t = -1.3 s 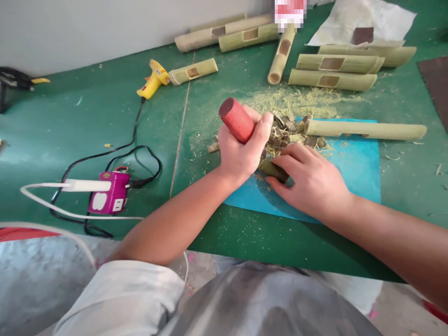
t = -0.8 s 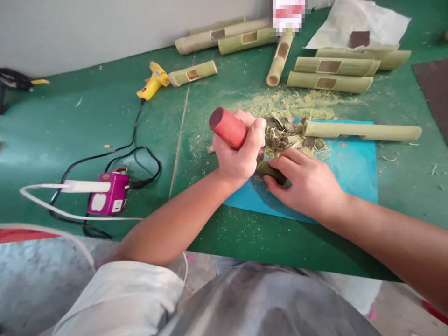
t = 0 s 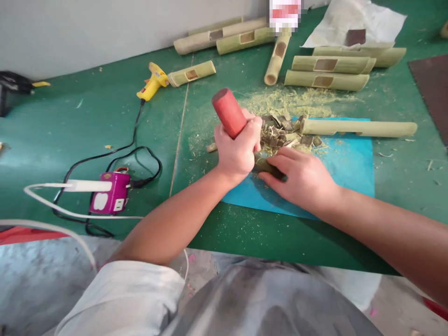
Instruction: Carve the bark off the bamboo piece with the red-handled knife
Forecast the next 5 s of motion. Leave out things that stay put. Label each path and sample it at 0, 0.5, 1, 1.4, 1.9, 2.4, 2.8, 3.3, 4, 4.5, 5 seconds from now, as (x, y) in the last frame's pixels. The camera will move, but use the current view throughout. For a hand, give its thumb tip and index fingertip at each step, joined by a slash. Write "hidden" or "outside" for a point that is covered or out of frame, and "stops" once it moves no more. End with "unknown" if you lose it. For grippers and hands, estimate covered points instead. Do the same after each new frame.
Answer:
red-handled carving knife: (237, 127) (240, 136) (246, 143) (246, 149) (243, 132) (239, 135) (248, 135) (244, 130) (237, 126) (245, 129) (242, 125)
left hand: (269, 121)/(256, 147) (267, 121)/(262, 138) (276, 133)/(265, 149) (276, 141)/(263, 151) (276, 132)/(259, 151) (268, 120)/(260, 144) (277, 123)/(262, 150) (271, 115)/(263, 139) (265, 109)/(258, 138) (275, 114)/(265, 141) (273, 109)/(261, 139)

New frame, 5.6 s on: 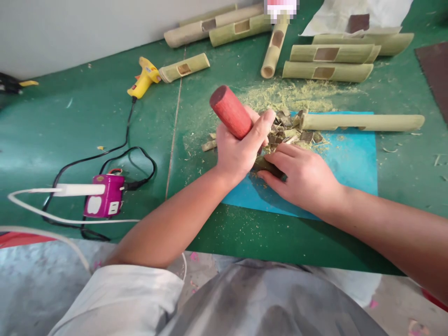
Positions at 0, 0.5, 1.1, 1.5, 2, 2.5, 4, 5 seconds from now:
red-handled carving knife: (239, 124) (247, 126) (247, 128) (247, 130) (247, 130) (245, 131) (239, 132) (239, 128)
left hand: (272, 109)/(259, 138) (277, 116)/(263, 142) (274, 120)/(265, 140) (276, 121)/(265, 141) (277, 122)/(264, 142) (276, 122)/(263, 141) (272, 117)/(260, 138) (267, 109)/(259, 140)
right hand: (264, 169)/(270, 173) (265, 170)/(268, 166) stops

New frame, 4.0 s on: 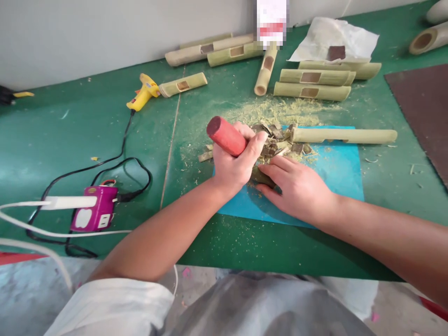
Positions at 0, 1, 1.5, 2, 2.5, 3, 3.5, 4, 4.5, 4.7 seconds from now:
red-handled carving knife: (234, 145) (234, 142) (236, 148) (229, 141) (232, 140) (229, 139) (226, 133) (226, 124) (250, 140) (291, 129)
short dark bamboo piece with bark: (260, 176) (260, 174) (261, 175) (258, 175) (258, 176) (259, 174) (259, 168) stops
left hand: (265, 132)/(254, 150) (260, 126)/(253, 152) (261, 136)/(254, 151) (256, 128)/(245, 156) (258, 125)/(252, 146) (258, 124)/(247, 152) (221, 112)/(250, 142) (246, 100)/(256, 119) (285, 144)/(284, 107) (266, 160)/(263, 120)
right hand: (261, 183)/(262, 178) (261, 181)/(261, 176) (261, 182)/(261, 177) (258, 183)/(260, 181) (259, 183)/(260, 178) (261, 181)/(260, 178) (267, 176)/(261, 169) (276, 170)/(267, 157) (263, 159)/(257, 140) (278, 147)/(275, 140)

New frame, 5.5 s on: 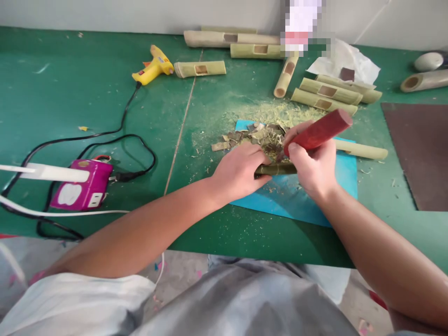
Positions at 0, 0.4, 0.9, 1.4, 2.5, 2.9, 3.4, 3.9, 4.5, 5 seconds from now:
red-handled carving knife: (312, 137) (313, 136) (314, 132) (294, 129) (315, 126) (312, 127) (310, 120) (305, 121) (310, 121) (295, 121)
short dark bamboo piece with bark: (277, 169) (275, 169) (274, 166) (269, 162) (273, 164) (274, 164) (274, 161) (273, 161) (274, 162) (271, 158)
left hand: (268, 174)/(265, 167) (268, 174)/(265, 167) (268, 173)/(265, 166) (269, 168)/(265, 162) (268, 170)/(265, 163) (268, 171)/(264, 164) (268, 168)/(265, 159) stops
right hand: (287, 148)/(290, 148) (284, 129)/(295, 145) (286, 128)/(297, 143) (271, 126)/(289, 142) (286, 116)/(289, 132) (287, 121)/(292, 138) (288, 116)/(296, 131) (283, 121)/(291, 134) (290, 117)/(299, 132) (276, 123)/(292, 134)

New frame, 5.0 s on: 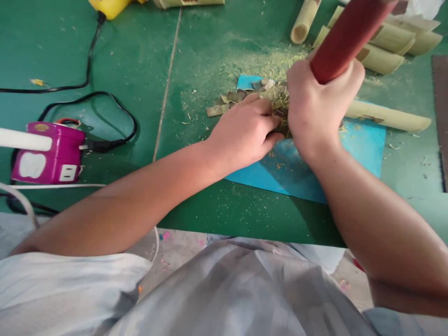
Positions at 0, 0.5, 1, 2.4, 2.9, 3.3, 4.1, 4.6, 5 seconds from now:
red-handled carving knife: (328, 63) (352, 57) (346, 62) (340, 59) (344, 51) (345, 59) (357, 74) (360, 78) (357, 79)
short dark bamboo piece with bark: (281, 127) (287, 130) (283, 132) (284, 129) (285, 128) (285, 129) (284, 134) stops
right hand: (296, 72)/(321, 84) (310, 63)/(319, 81) (310, 66)/(316, 85) (306, 64)/(320, 78) (309, 61)/(325, 73) (310, 64)/(323, 82) (321, 75)/(334, 93) (321, 74)/(325, 97) (319, 72)/(323, 96)

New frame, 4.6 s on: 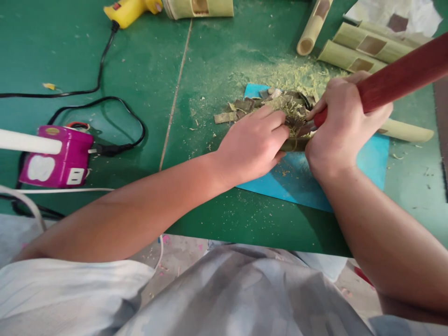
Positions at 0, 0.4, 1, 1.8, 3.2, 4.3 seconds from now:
red-handled carving knife: (367, 93) (365, 94) (370, 104) (367, 73) (354, 81) (355, 77)
right hand: (328, 87)/(332, 109) (327, 86)/(331, 108) (330, 93)/(329, 121) (326, 80)/(341, 91) (324, 81)/(336, 97) (320, 80)/(332, 97)

